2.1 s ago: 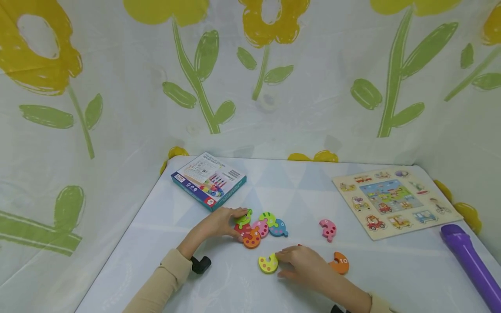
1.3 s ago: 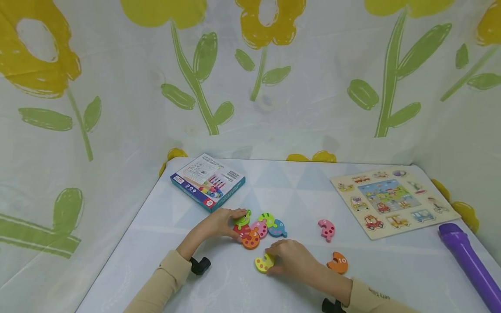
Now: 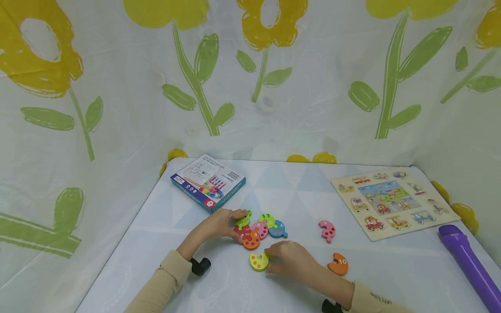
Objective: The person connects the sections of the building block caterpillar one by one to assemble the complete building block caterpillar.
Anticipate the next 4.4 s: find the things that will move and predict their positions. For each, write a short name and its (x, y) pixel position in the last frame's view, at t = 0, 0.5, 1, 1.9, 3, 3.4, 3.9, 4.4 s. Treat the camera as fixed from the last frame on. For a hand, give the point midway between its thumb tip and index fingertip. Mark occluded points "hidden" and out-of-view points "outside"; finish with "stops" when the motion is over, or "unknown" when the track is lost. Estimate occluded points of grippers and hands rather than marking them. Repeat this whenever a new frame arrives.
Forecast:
yellow caterpillar block: (259, 262) (258, 261) (259, 262) (280, 252) (287, 238) stops
right hand: (263, 266) (259, 267) (259, 266) (279, 253) (287, 239) (287, 238) (293, 241) (298, 255)

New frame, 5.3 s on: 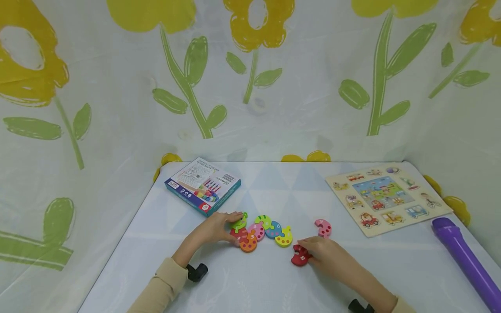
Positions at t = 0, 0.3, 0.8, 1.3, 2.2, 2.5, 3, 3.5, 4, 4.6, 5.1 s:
red caterpillar block: (301, 256) (302, 255) (300, 254) (302, 245) (296, 227) (293, 226) stops
right hand: (302, 255) (304, 254) (298, 259) (299, 248) (294, 229) (292, 228) (290, 229) (290, 232) (296, 228) (311, 230) (323, 233)

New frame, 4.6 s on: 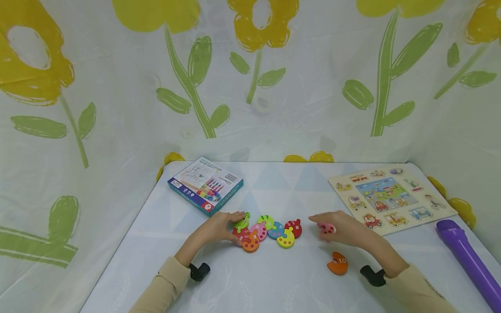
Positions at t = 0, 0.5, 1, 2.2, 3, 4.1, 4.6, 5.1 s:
pink caterpillar block: (327, 229) (327, 230) (326, 230) (314, 223) (304, 221) stops
right hand: (313, 231) (325, 234) (324, 234) (312, 226) (302, 223) stops

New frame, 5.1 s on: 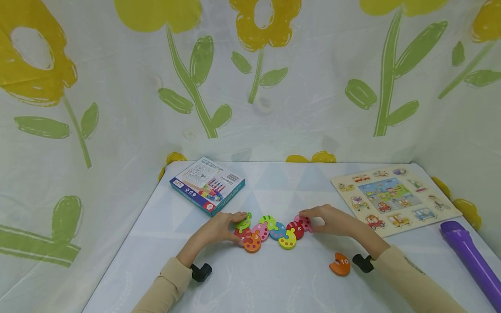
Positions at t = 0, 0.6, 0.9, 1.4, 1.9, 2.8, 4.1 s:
orange number 10 caterpillar block: (340, 265) (340, 265) (340, 265) (340, 265) (340, 264) (331, 256) (316, 235)
right hand: (303, 226) (315, 233) (322, 242) (332, 254) (337, 266) (330, 257) (316, 237)

